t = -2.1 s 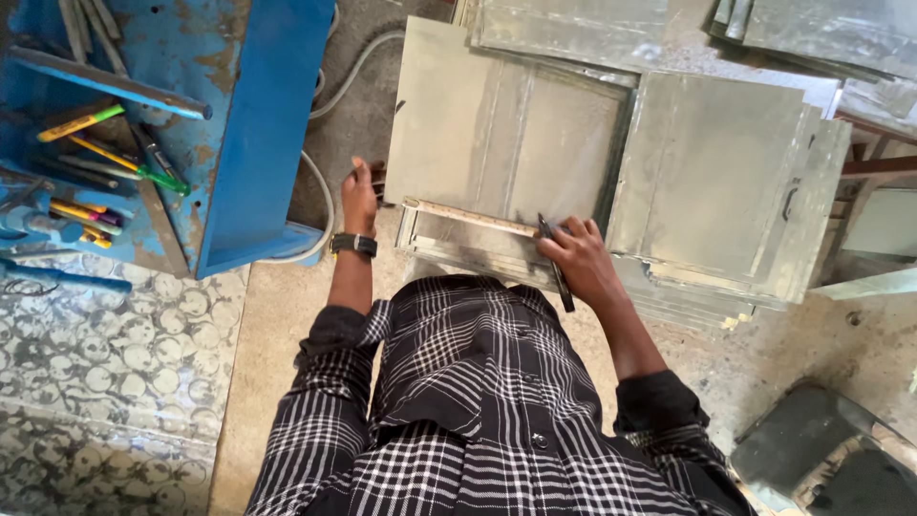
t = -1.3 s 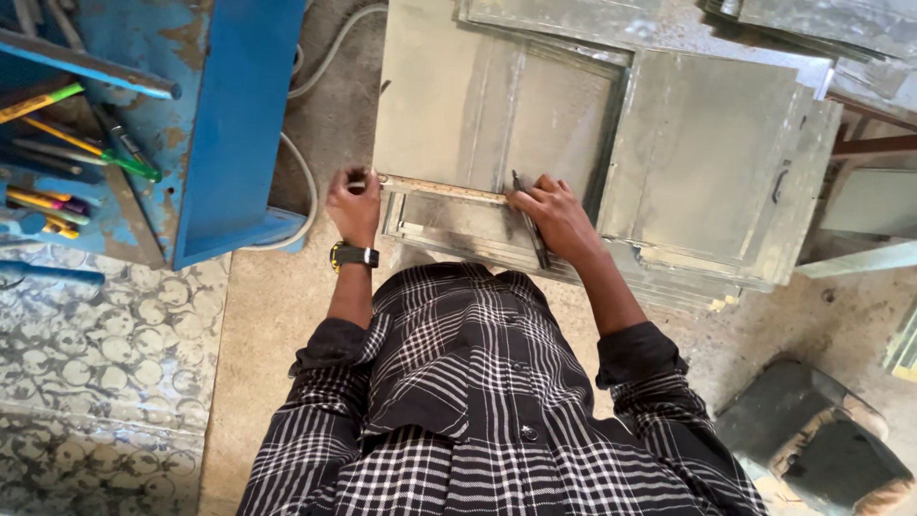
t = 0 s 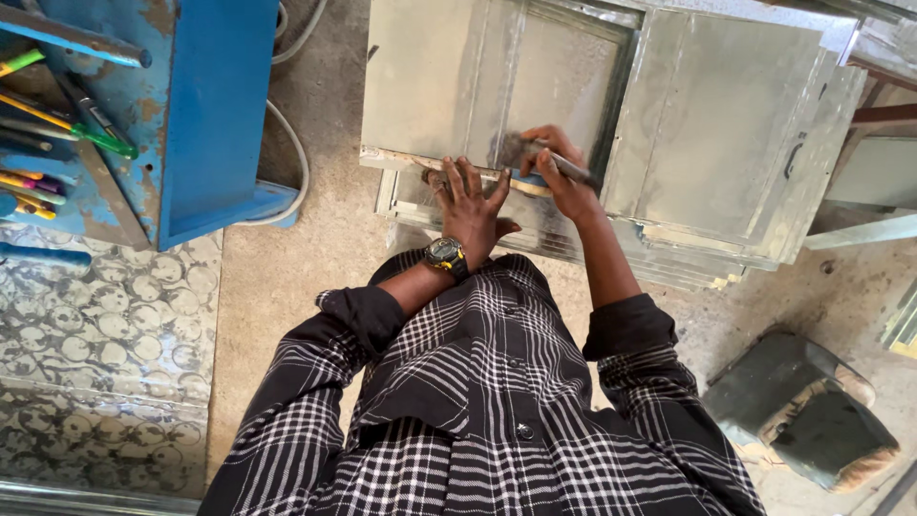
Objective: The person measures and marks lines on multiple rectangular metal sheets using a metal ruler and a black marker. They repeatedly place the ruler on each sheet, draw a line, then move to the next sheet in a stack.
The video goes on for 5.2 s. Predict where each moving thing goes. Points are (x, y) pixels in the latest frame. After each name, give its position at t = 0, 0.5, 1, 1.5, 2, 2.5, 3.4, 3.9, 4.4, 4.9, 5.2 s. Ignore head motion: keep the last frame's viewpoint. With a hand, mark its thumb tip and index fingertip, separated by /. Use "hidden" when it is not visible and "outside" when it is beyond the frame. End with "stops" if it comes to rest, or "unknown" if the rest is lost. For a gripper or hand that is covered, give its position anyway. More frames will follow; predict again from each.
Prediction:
black marker: (559, 162) (541, 192) (529, 204) (558, 162) (541, 169) (542, 176) (522, 202) (526, 195) (545, 167) (536, 165) (514, 190)
metal tape ruler: (451, 168) (451, 165) (442, 168) (447, 169) (446, 162) (445, 168) (440, 168) (436, 170) (438, 172) (434, 168) (429, 167)
left hand: (518, 231)/(508, 168) (520, 234)/(520, 175) (511, 234)/(510, 170) (508, 233)/(505, 166) (495, 227)/(514, 161) (506, 235)/(509, 169) (498, 207)/(473, 171) (501, 183)/(453, 157) (494, 182)/(451, 146) (493, 168)/(450, 140) (495, 171)/(448, 147)
right hand: (540, 151)/(526, 141) (519, 186)/(514, 163) (523, 192)/(503, 178) (536, 153)/(531, 126) (509, 161)/(513, 142) (508, 166)/(519, 150) (516, 198)/(502, 187) (518, 196)/(508, 176) (526, 159)/(519, 138) (510, 150)/(513, 133) (487, 189)/(500, 162)

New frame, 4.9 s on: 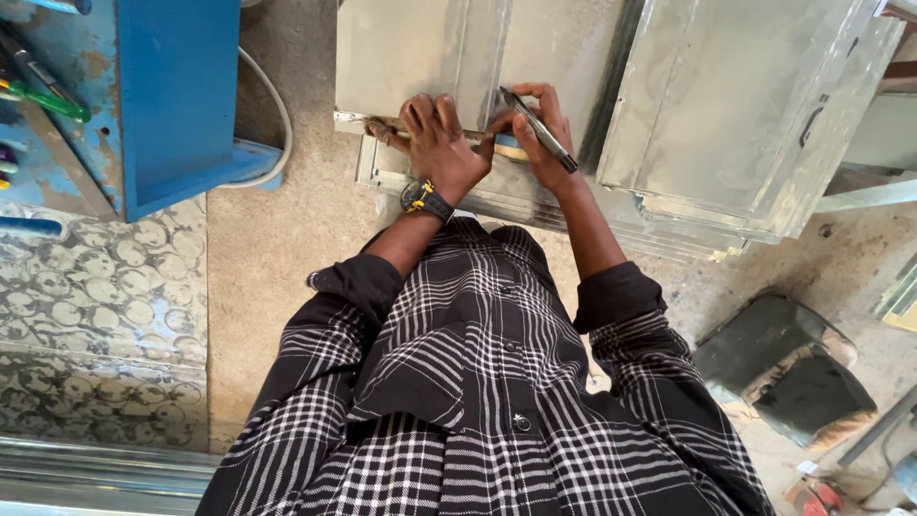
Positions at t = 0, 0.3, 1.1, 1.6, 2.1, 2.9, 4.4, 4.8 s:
black marker: (540, 130) (515, 159) (556, 133) (543, 114) (538, 118) (534, 122) (543, 116) (540, 156)
right hand: (512, 114)/(515, 93) (486, 156)/(500, 127) (515, 122)/(524, 110) (505, 129)/(509, 114) (505, 132)/(508, 121) (503, 137)/(506, 125) (508, 120)/(514, 106) (519, 143)/(515, 129)

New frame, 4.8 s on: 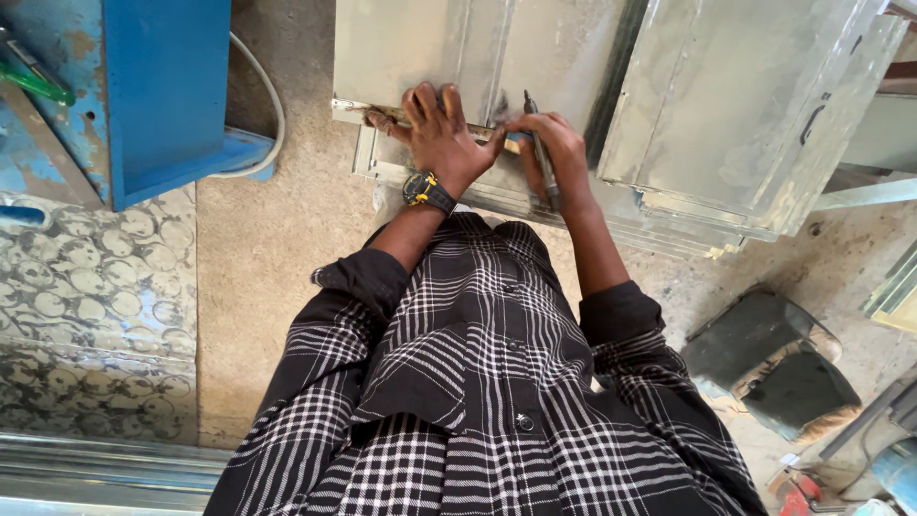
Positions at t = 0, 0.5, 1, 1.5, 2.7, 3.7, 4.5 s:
black marker: (542, 151) (526, 149) (543, 167) (560, 135) (534, 177) (504, 179) (512, 123)
metal tape ruler: (427, 122) (428, 119) (529, 151) (543, 113) (526, 132) (499, 157) (497, 98)
rectangular metal sheet: (418, 57) (418, 57) (421, 4) outside outside stops
rectangular metal sheet: hidden hidden outside outside outside outside (400, 67)
left hand: (505, 128)/(447, 95) (501, 124)/(445, 86) (361, 56)/(337, 67) outside outside outside (311, 106)/(292, 96)
right hand: (521, 137)/(516, 123) (510, 149)/(512, 128) (526, 160)/(530, 135) (531, 108)/(560, 103) (520, 137)/(544, 136) (495, 165)/(504, 148) (487, 111)/(504, 91)

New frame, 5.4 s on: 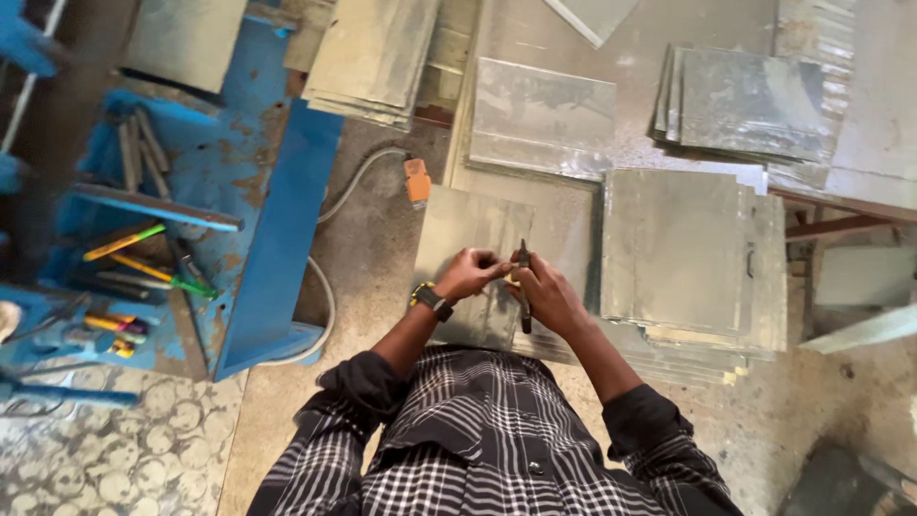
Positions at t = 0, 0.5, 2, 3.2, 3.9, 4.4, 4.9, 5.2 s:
black marker: (524, 287) (548, 255) (551, 232) (567, 191) (567, 195) stops
metal tape ruler: (512, 274) (482, 219) (486, 210) stops
left hand: (511, 267)/(504, 274) (423, 192)/(416, 199) (541, 255)/(539, 220) (552, 256)/(544, 221) stops
right hand: (508, 288)/(517, 276) (550, 245)/(537, 235) (555, 229)/(543, 217) (541, 207)/(545, 203) stops

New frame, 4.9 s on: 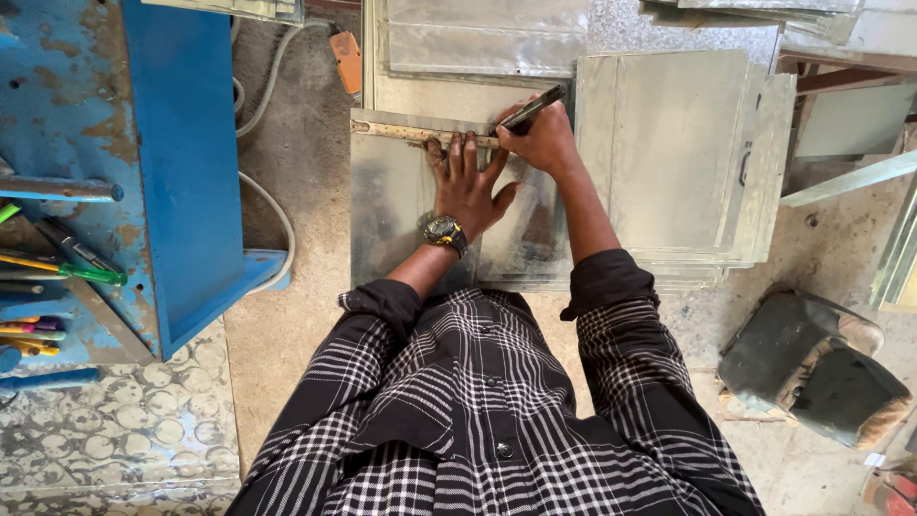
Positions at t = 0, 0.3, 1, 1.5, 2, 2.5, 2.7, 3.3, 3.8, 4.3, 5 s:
black marker: (527, 110) (531, 110) (541, 146) (526, 173) (498, 288) (498, 282) (497, 278) (502, 254) (504, 236) (503, 235) (503, 243)
metal tape ruler: (430, 136) (431, 134) (436, 136) (426, 151) (409, 274) (413, 271) (415, 268) (411, 255) stops
left hand: (516, 185)/(503, 141) (516, 185)/(504, 140) (514, 186)/(504, 142) (493, 194)/(495, 153) (464, 298)/(467, 271) (464, 290)/(472, 264) (466, 288)/(473, 262) (470, 286)/(473, 257) stops
right hand: (501, 131)/(503, 120) (503, 123)/(507, 112) (521, 137)/(522, 126) (518, 169)/(513, 154) (483, 289)/(482, 274) (483, 285)/(484, 270) (488, 280)/(483, 264) (474, 256)/(478, 241) (477, 245)/(484, 241) (477, 244)/(484, 239) (475, 240)/(478, 231)

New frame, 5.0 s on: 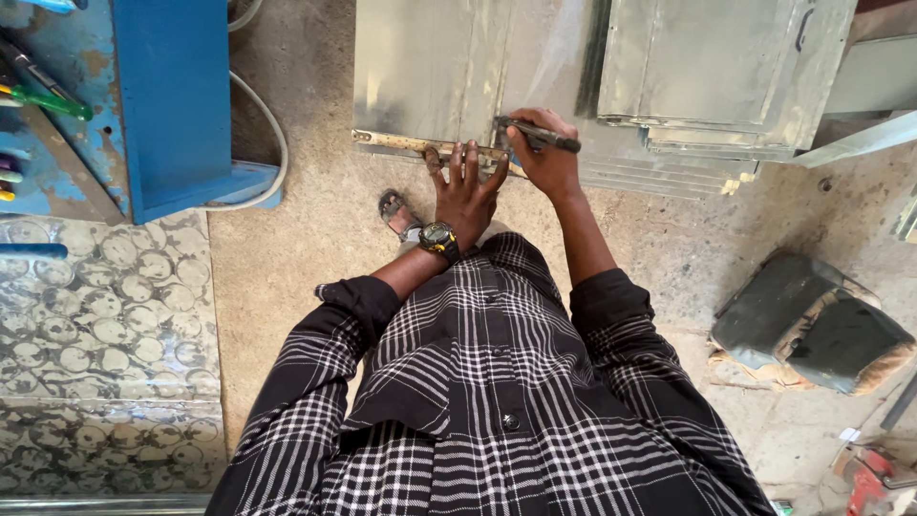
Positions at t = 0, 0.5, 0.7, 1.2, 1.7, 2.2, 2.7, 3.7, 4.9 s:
black marker: (542, 135) (545, 131) (547, 129) (544, 129) (542, 133) (542, 135) (546, 132) (537, 135) (529, 167)
right hand: (511, 128)/(516, 119) (512, 138)/(521, 133) (513, 137)/(522, 133) (511, 137)/(521, 131) (509, 140)/(517, 134) (511, 142)/(519, 137) (512, 133)/(521, 127) (507, 141)/(516, 137) (520, 166)/(516, 157)

